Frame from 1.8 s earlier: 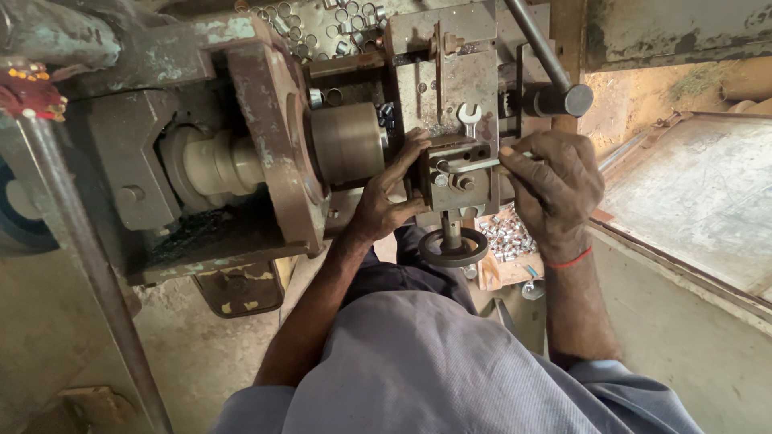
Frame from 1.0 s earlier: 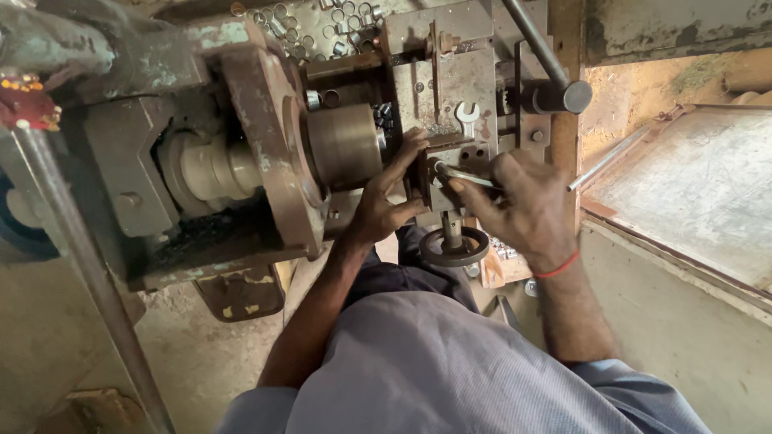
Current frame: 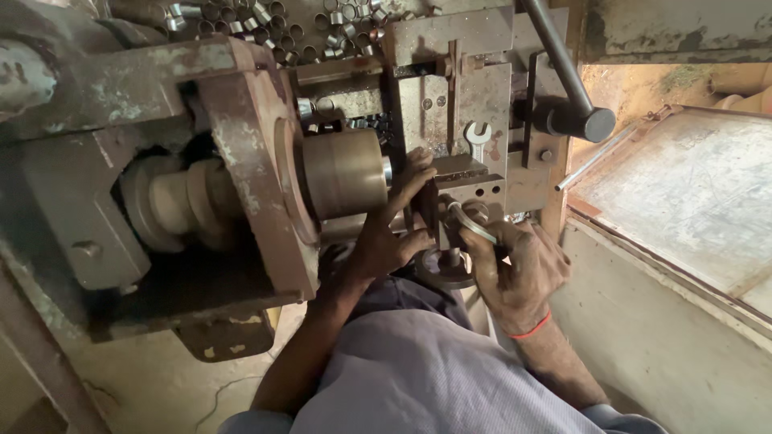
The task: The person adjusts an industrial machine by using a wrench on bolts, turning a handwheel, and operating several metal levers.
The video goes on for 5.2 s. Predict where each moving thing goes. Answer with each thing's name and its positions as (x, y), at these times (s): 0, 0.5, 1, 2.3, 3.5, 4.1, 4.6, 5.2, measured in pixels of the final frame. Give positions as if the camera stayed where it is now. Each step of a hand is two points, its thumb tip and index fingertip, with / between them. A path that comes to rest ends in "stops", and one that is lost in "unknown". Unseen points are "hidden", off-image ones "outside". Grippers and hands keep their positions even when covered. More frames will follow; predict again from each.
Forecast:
steel hex key: (475, 227) (476, 234) (474, 232) (485, 205) (485, 205) (474, 225) (468, 232) (470, 237)
steel feed lever with cylindrical hub: (557, 55) (557, 55) (557, 55) (562, 62) (567, 73) (548, 63) stops
right hand: (471, 225)/(497, 235) (464, 231)/(492, 227) (531, 235)/(506, 230) (513, 128)/(546, 178) (500, 156)/(546, 189) (489, 237)/(500, 231) (485, 244)/(497, 237) (486, 251)/(501, 241)

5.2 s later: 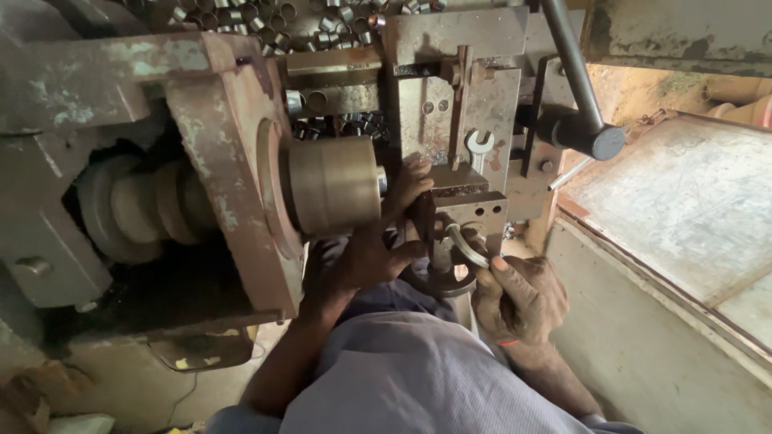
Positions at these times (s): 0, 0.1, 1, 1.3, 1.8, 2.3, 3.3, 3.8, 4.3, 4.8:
steel hex key: (469, 251) (470, 251) (478, 246) (484, 246) (456, 238) hidden hidden (502, 241) (522, 207) (535, 184)
left hand: (434, 251)/(428, 183) (434, 254)/(428, 184) (429, 255)/(436, 187) (428, 256)/(437, 185) (425, 246)/(408, 173) (433, 232)/(415, 227) (431, 273)/(449, 219) (443, 262)/(443, 212) (478, 273)/(472, 249) (487, 234)/(478, 220)
right hand: (485, 267)/(502, 258) (484, 266)/(502, 258) (499, 267)/(515, 257) (506, 262)/(517, 256) (474, 253)/(493, 257) (465, 260)/(514, 225) (490, 260)/(563, 269) (490, 252)/(517, 240) (656, 204)/(643, 196) (534, 201)/(536, 190)

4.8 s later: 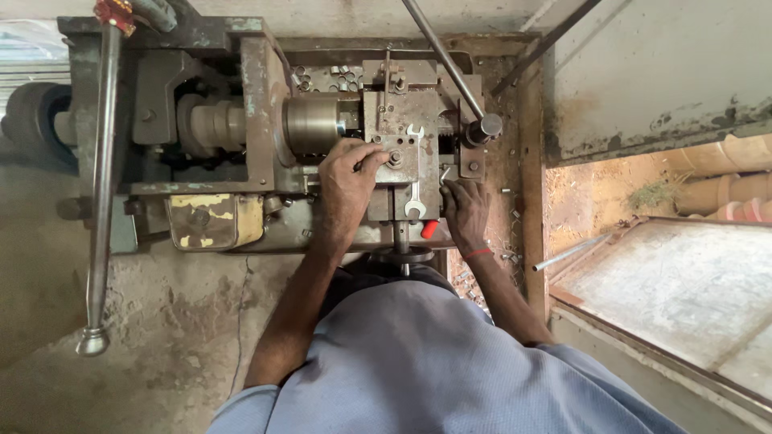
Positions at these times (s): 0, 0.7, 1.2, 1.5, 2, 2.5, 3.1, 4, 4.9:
steel hex key: (445, 175) (435, 177) (426, 179) (420, 180) stops
double open-ended wrench: (415, 188) (426, 169) (432, 185) (402, 188) (408, 178) (401, 180) (392, 189) (356, 194) (342, 197)
left hand: (386, 156)/(381, 148) (375, 152)/(377, 142) (362, 171)/(361, 157) (361, 159)/(367, 156) (360, 154)/(368, 156) (363, 151)/(368, 156) (362, 184)/(361, 167) (350, 229)/(365, 182) (355, 206)/(365, 177)
right hand: (447, 188)/(447, 180) (430, 196)/(444, 179) (435, 211)/(426, 209) (407, 205)/(404, 212) (417, 191)/(409, 184) (407, 193)/(403, 180) (383, 202)/(375, 201) (334, 206)/(336, 218) (304, 202)/(317, 217)

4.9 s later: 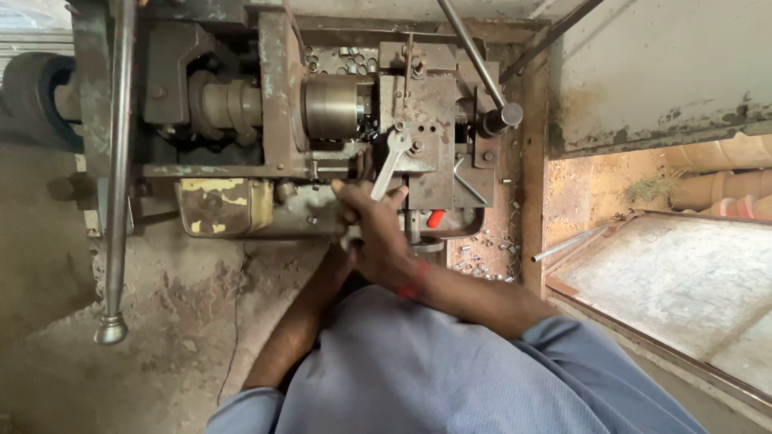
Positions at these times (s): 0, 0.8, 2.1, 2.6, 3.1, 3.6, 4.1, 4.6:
double open-ended wrench: (379, 188) (474, 182) hidden hidden (455, 226) stops
steel feed lever with cylindrical hub: (470, 51) (470, 51) (470, 51) (491, 46) (595, 116) (563, 190) (533, 209) (535, 207)
long steel lever with knob and red cloth: (119, 163) (119, 163) (105, 153) (122, 154) (123, 156) (143, 148) (130, 166) (140, 166)
left hand: (379, 196)/(394, 166) (173, 281)/(129, 258) (111, 268)/(85, 271) (120, 279)/(110, 290) (115, 282)/(109, 283) (142, 286)/(134, 269) (136, 302)/(110, 275) (70, 310)/(107, 293)
right hand: (339, 192)/(351, 208) (471, 196)/(485, 193) (553, 60)/(560, 34) outside (638, 112)/(661, 108) (573, 242)/(589, 255) (545, 266)/(548, 267) (547, 252)/(550, 275)

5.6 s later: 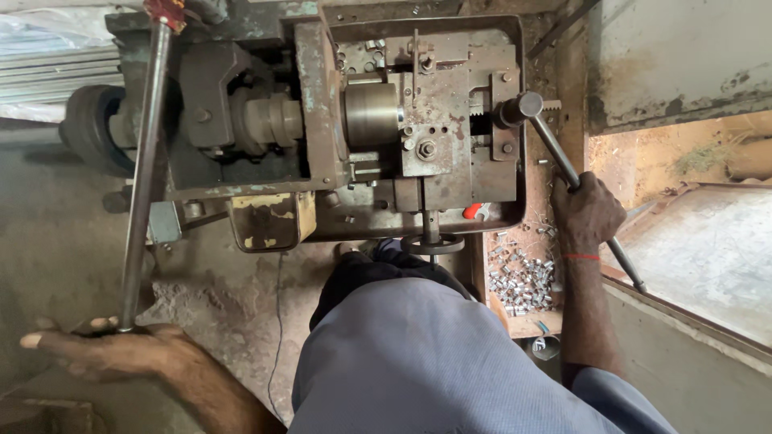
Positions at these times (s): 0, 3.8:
steel feed lever with cylindrical hub: (581, 193) (570, 203)
long steel lever with knob and red cloth: (144, 175) (127, 167)
left hand: (40, 343)/(48, 325) (54, 271)/(14, 283)
right hand: (558, 171)/(577, 191) (445, 246)/(430, 258)

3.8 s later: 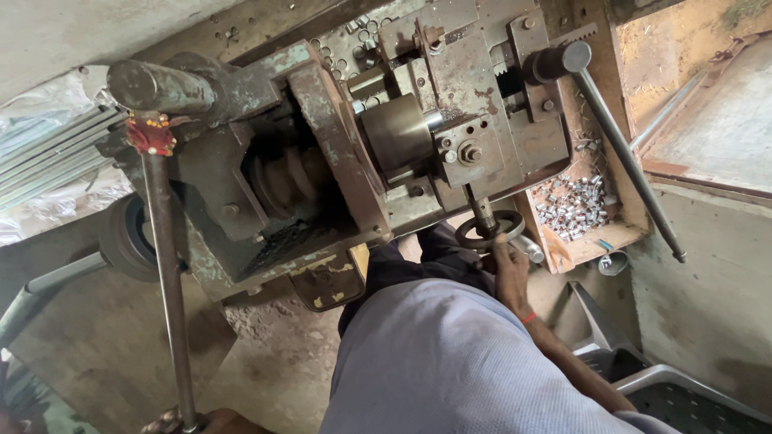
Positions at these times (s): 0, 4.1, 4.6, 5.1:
long steel lever with knob and red cloth: (170, 283) hidden (151, 287) (202, 262)
dark metal handwheel: (490, 229) (486, 234) (480, 228) (514, 233)
right hand: (498, 236)/(483, 249) (478, 237)/(471, 227) (470, 234)/(462, 220) (496, 255)/(488, 271)

